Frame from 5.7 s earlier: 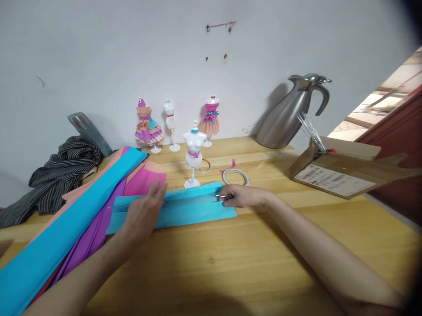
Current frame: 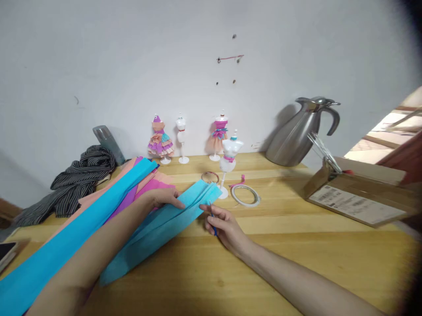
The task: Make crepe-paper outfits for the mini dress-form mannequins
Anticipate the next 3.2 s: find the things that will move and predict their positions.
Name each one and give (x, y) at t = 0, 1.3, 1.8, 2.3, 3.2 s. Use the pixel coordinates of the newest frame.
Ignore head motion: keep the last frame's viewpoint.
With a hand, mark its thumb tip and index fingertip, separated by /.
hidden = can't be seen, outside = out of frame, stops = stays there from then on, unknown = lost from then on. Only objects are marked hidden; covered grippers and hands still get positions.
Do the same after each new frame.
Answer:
left hand: (185, 209)/(188, 210) (197, 213)/(200, 201) unknown

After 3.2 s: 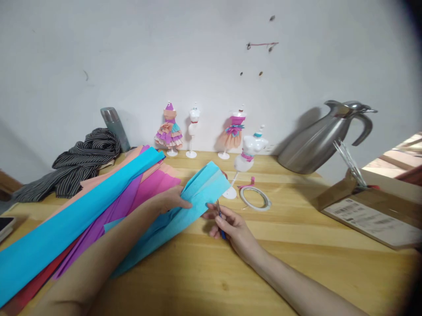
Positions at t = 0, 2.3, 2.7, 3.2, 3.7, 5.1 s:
light turquoise crepe paper sheet: (171, 219) (180, 214) (200, 183) (205, 182) (207, 182) (184, 208)
left hand: (197, 209)/(201, 199) (201, 203)/(205, 195) (216, 173)/(217, 159) (221, 172)/(224, 162) (224, 171)/(226, 164) (200, 201)/(204, 190)
right hand: (214, 217)/(206, 207) (217, 210)/(210, 218) (219, 205)/(211, 211) (219, 205)/(210, 210) (219, 206)/(209, 211) (212, 215)/(205, 222)

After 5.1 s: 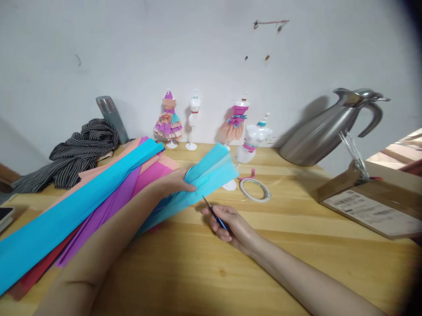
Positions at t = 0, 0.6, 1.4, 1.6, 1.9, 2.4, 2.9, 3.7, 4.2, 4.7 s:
light turquoise crepe paper sheet: (183, 198) (185, 203) (186, 204) stops
left hand: (200, 192)/(204, 181) (204, 198)/(208, 192) (206, 200)/(209, 187) (207, 201)/(212, 187) (207, 202)/(211, 188) (206, 200)/(211, 185) (206, 200)/(211, 185) (208, 203)/(212, 188) stops

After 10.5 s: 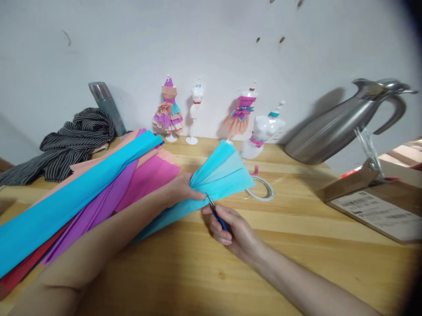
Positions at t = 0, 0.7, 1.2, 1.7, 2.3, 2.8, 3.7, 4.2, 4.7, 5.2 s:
light turquoise crepe paper sheet: (188, 204) (186, 202) (187, 201) (185, 201) (182, 201) (178, 201) (180, 202) (178, 214) (180, 214) (181, 213)
small blue-handled snips: (218, 216) (218, 215) (221, 212) (221, 210) (222, 208) (222, 210) (229, 197) (240, 194) (237, 193) (237, 192)
right hand: (215, 206)/(205, 212) (216, 205)/(206, 210) (217, 202)/(207, 208) (219, 200)/(209, 206) (220, 199)/(210, 204) (220, 201)/(209, 206) (221, 198)/(215, 202) (227, 191)/(234, 206) stops

